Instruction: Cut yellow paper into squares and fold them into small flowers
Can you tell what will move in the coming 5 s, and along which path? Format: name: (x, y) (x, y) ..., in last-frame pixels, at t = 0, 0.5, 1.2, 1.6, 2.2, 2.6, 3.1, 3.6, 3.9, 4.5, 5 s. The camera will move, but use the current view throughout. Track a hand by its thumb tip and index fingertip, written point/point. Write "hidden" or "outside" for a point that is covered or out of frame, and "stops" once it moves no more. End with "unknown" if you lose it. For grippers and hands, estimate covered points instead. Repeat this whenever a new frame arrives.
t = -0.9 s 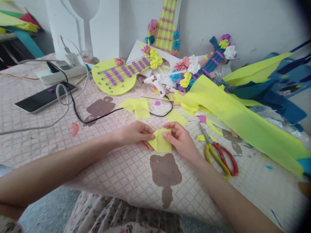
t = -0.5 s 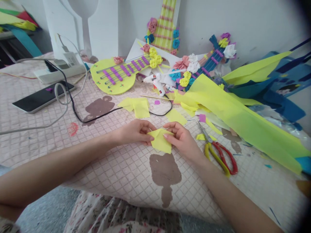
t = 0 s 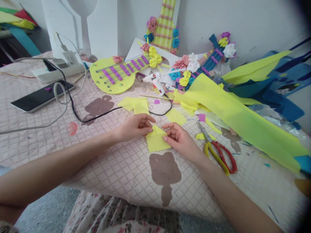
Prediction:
small yellow paper square: (158, 139) (158, 141) (158, 146) (157, 147) (157, 146) (157, 146) (159, 147) stops
left hand: (154, 131)/(156, 124) (154, 134)/(157, 126) (158, 137)/(156, 139) (159, 136)/(156, 138) (160, 134)/(155, 138) (159, 134)/(155, 137) (159, 135)/(155, 138) (158, 131)/(154, 136) (159, 134)/(154, 137) stops
right hand: (164, 137)/(163, 129) (163, 135)/(162, 132) (159, 136)/(162, 139) (158, 136)/(162, 140) (158, 136)/(162, 140) (158, 136)/(162, 140) (158, 139)/(162, 142) (158, 141)/(160, 142) (158, 140)/(160, 142) stops

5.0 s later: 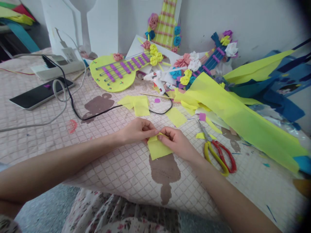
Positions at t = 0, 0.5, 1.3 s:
small yellow paper square: (159, 147) (160, 141) (159, 133)
left hand: (160, 134)/(156, 135) (158, 135)/(156, 134) (156, 139)/(157, 128)
right hand: (158, 136)/(161, 141) (162, 130)/(162, 133) (169, 141)/(165, 141)

